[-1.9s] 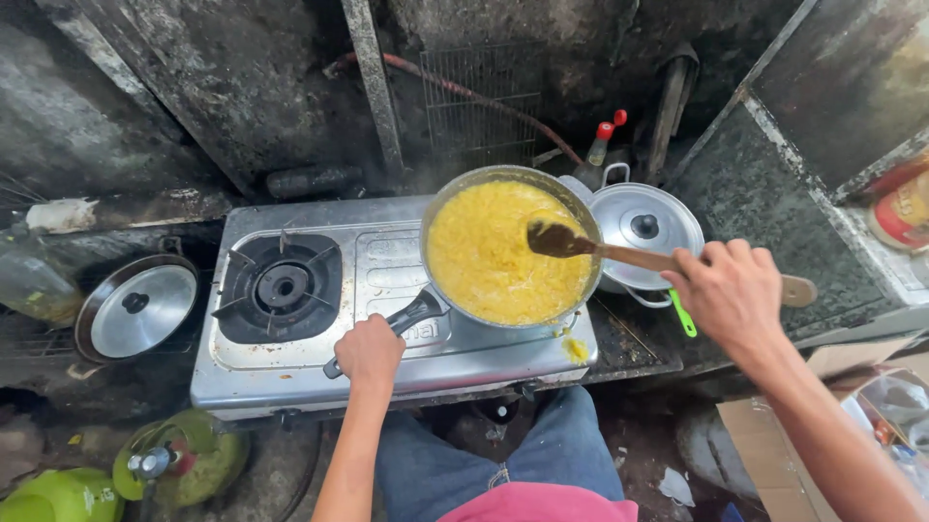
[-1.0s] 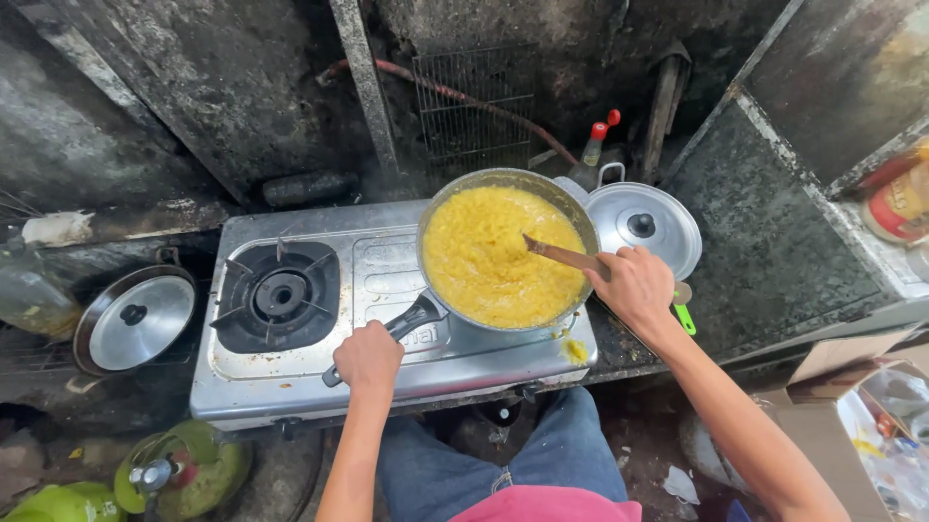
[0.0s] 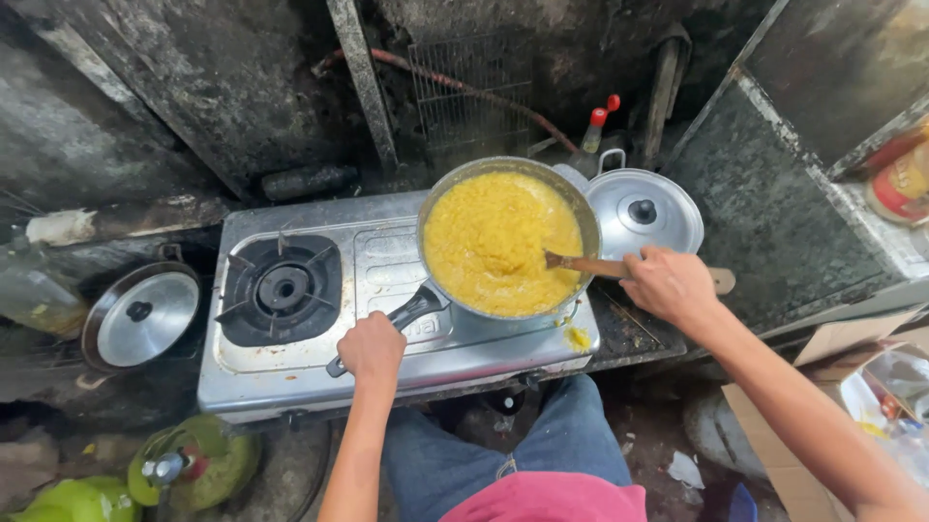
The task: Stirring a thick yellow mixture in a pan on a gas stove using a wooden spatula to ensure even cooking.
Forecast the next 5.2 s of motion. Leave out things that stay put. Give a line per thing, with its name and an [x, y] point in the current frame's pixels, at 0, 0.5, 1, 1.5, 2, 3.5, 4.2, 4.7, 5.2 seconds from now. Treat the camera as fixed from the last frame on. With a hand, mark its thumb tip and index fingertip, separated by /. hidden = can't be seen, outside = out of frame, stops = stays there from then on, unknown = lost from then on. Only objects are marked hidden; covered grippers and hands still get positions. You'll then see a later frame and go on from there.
wooden spatula: [613, 270] [575, 271] [580, 267] [623, 255] [611, 293] [637, 296] [541, 302] [539, 264] [607, 274]
right hand: [629, 287]/[636, 271] [594, 290]/[604, 283] [624, 282]/[624, 294] [655, 273]/[657, 267] [616, 313]/[629, 307] [659, 312]/[674, 303] [563, 325]/[556, 308] [576, 289]/[567, 284] [657, 308]/[639, 290]

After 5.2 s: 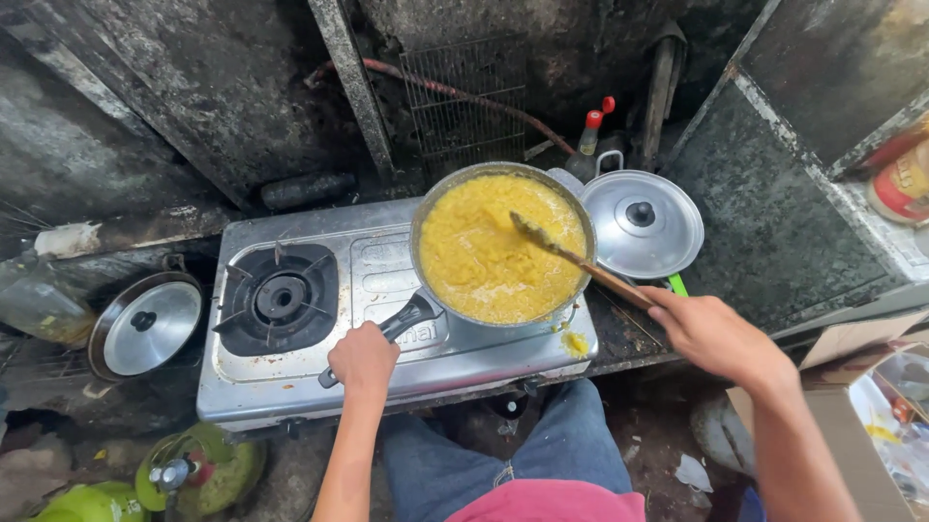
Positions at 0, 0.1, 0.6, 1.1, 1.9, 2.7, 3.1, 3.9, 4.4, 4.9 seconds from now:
wooden spatula: [604, 277] [621, 275] [621, 238] [577, 227] [616, 260] [583, 259] [589, 278] [651, 246] [636, 279] [558, 286]
right hand: [655, 312]/[637, 293] [672, 318]/[667, 290] [622, 246]/[641, 232] [579, 232]/[595, 223] [639, 262]/[645, 254] [585, 264]/[601, 258] [599, 287]/[616, 275] [655, 250]/[691, 246] [644, 295]/[656, 280] [568, 293]/[586, 290]

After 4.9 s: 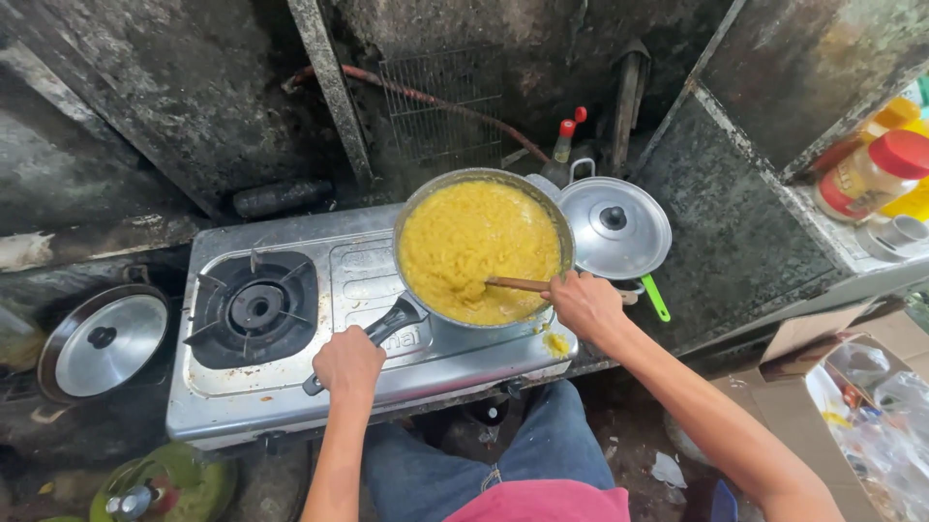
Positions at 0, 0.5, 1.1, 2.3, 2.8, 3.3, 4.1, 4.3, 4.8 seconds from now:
wooden spatula: [537, 287] [518, 262] [571, 258] [577, 270] [594, 254] [553, 257] [600, 245] [614, 243] [575, 277]
right hand: [547, 294]/[564, 291] [537, 269]/[559, 281] [605, 270]/[622, 309] [595, 276]/[591, 267] [609, 263]/[613, 257] [559, 267]/[562, 256] [618, 259]/[623, 233] [637, 246]/[638, 244] [587, 290]/[588, 281]

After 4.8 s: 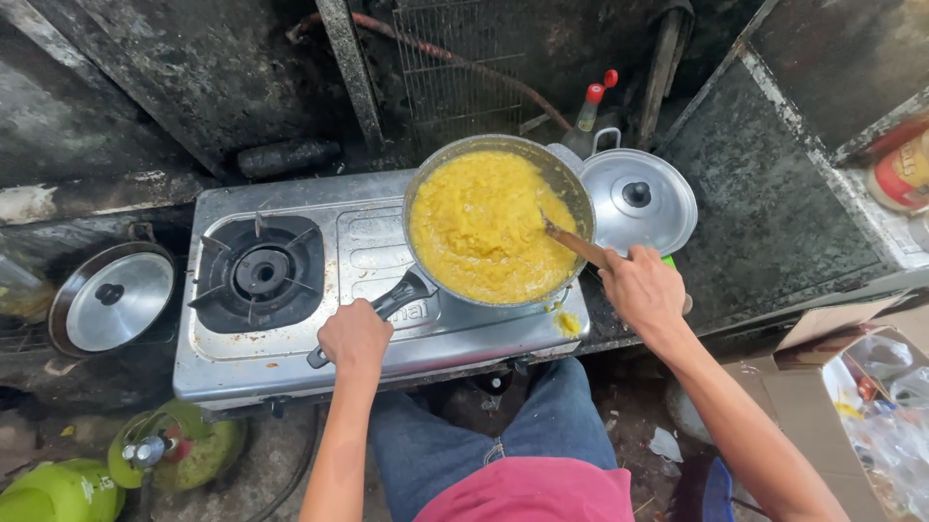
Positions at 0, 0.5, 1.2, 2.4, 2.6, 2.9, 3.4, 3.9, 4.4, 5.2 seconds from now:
wooden spatula: [595, 255] [576, 268] [644, 252] [566, 244] [578, 262] [591, 296] [507, 301] [501, 292] [504, 274] [563, 295]
right hand: [607, 270]/[608, 260] [583, 284]/[585, 269] [656, 269]/[676, 262] [588, 256]/[589, 252] [601, 280]/[602, 264] [640, 327]/[621, 304] [527, 321]/[523, 316] [509, 314]/[510, 309] [531, 309]/[527, 300] [609, 350]/[596, 316]

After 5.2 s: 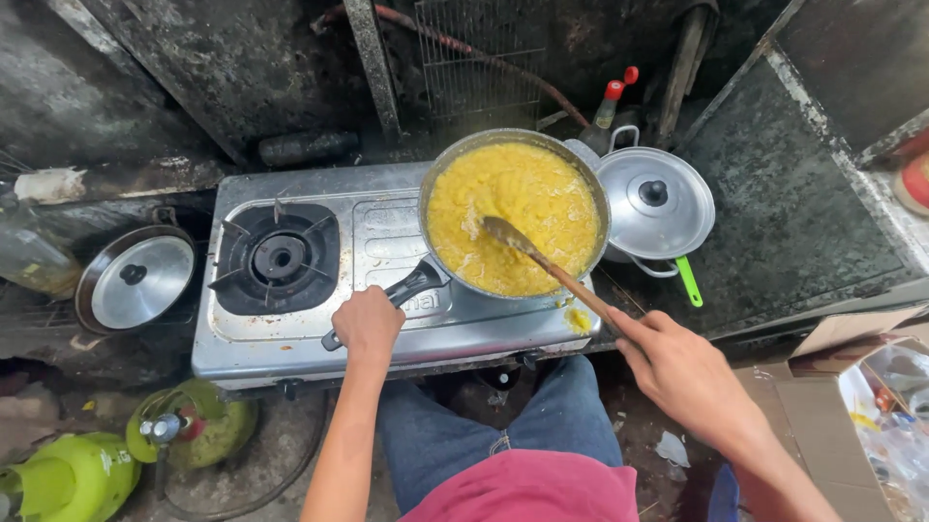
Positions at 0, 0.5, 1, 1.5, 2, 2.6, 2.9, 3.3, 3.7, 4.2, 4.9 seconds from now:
wooden spatula: [578, 290] [513, 306] [505, 259] [546, 267] [532, 309] [520, 263] [541, 267] [572, 284] [522, 315] [518, 259] [673, 280]
right hand: [623, 346]/[611, 312] [528, 346]/[521, 316] [530, 305]/[527, 288] [587, 319]/[580, 298] [566, 346]/[555, 333] [543, 301]/[538, 286] [571, 300]/[565, 288] [619, 340]/[609, 311] [542, 354]/[526, 310] [545, 292]/[539, 280] [705, 309]/[689, 285]

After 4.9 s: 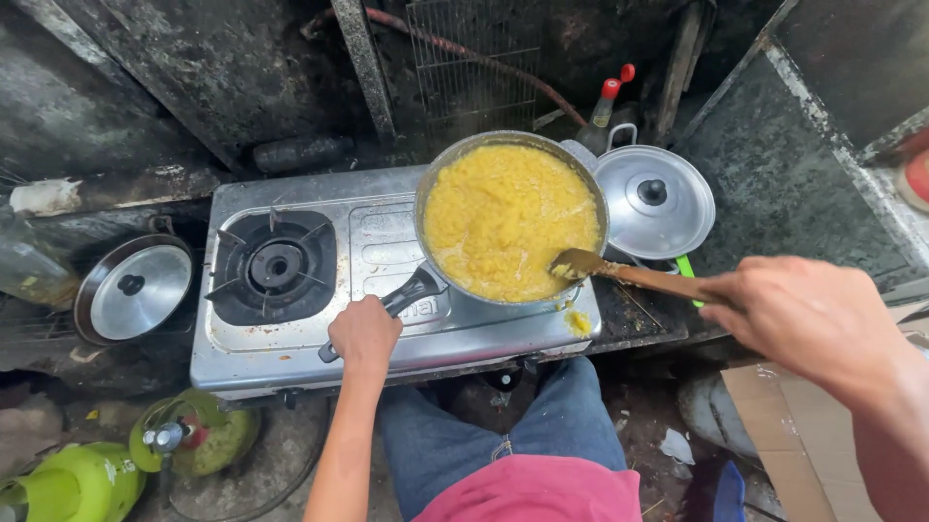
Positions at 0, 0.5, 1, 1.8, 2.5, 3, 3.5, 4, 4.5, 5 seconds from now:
wooden spatula: [674, 284] [658, 192] [587, 263] [587, 244] [672, 184] [670, 207] [611, 273] [584, 277] [567, 271] [566, 254]
right hand: [707, 315]/[691, 289] [675, 197]/[710, 167] [600, 277]/[619, 265] [628, 248]/[643, 278] [695, 195]/[738, 169] [681, 207]/[722, 203] [635, 287]/[646, 271] [600, 293]/[618, 291] [594, 279]/[610, 289] [600, 254]/[608, 283]

